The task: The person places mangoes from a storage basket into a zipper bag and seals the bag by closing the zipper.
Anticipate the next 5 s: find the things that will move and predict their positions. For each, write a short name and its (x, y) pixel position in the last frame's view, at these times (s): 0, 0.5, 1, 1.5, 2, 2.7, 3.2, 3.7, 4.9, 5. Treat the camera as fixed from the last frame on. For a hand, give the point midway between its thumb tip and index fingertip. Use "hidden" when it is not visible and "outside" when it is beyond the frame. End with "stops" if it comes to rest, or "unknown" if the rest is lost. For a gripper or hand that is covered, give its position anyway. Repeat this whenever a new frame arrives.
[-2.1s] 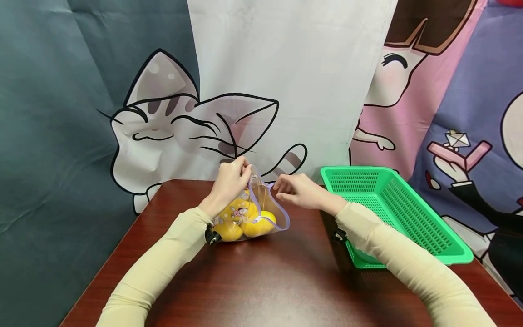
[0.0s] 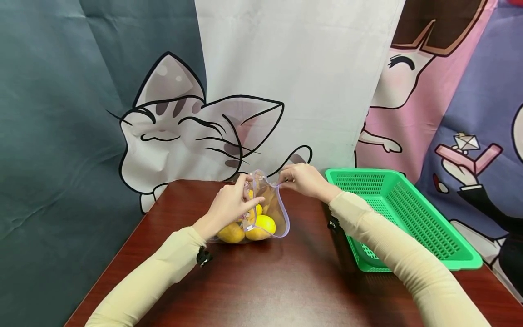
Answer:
clear zipper bag of yellow mangoes: (253, 213) (252, 214) (252, 210) (258, 199) (263, 189) (263, 194) (264, 192) (263, 193) (260, 209) (260, 210)
left hand: (257, 192) (253, 228) (244, 216) (229, 194) (222, 171) (220, 163) (220, 161) (217, 166) (226, 176) (227, 178)
right hand: (278, 188) (281, 186) (293, 179) (308, 171) (314, 169) (318, 173) (317, 165) (308, 169) (234, 177) (233, 180)

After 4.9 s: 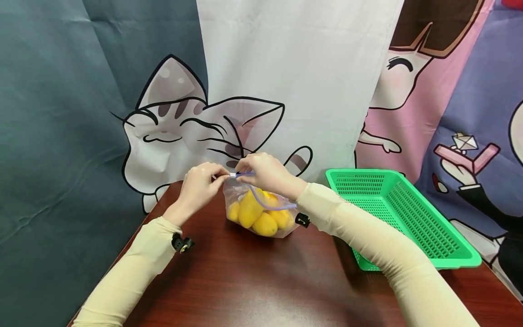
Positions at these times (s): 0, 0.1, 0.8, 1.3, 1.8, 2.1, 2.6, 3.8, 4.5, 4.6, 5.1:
clear zipper bag of yellow mangoes: (261, 208) (261, 209) (262, 213) (263, 214) (263, 215) (263, 215) (260, 219) (260, 229) (261, 235) stops
left hand: (228, 176) (229, 178) (233, 181) (233, 183) (230, 186) (225, 187) (219, 192) (208, 223) (212, 249) (218, 252) (236, 242)
right hand: (236, 177) (235, 180) (238, 182) (242, 183) (250, 192) (258, 196) (272, 206) (311, 244) (314, 263) (310, 265) (279, 237)

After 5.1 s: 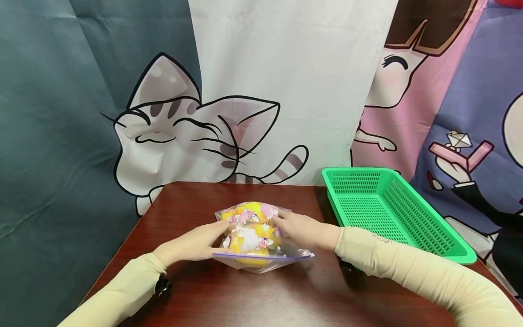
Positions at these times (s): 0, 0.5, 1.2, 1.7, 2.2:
clear zipper bag of yellow mangoes: (255, 237) (255, 240) (255, 233) (257, 217) (256, 223)
left hand: (233, 244) (239, 249) (239, 237) (243, 221) (239, 233)
right hand: (276, 238) (274, 242) (271, 232) (278, 221) (278, 242)

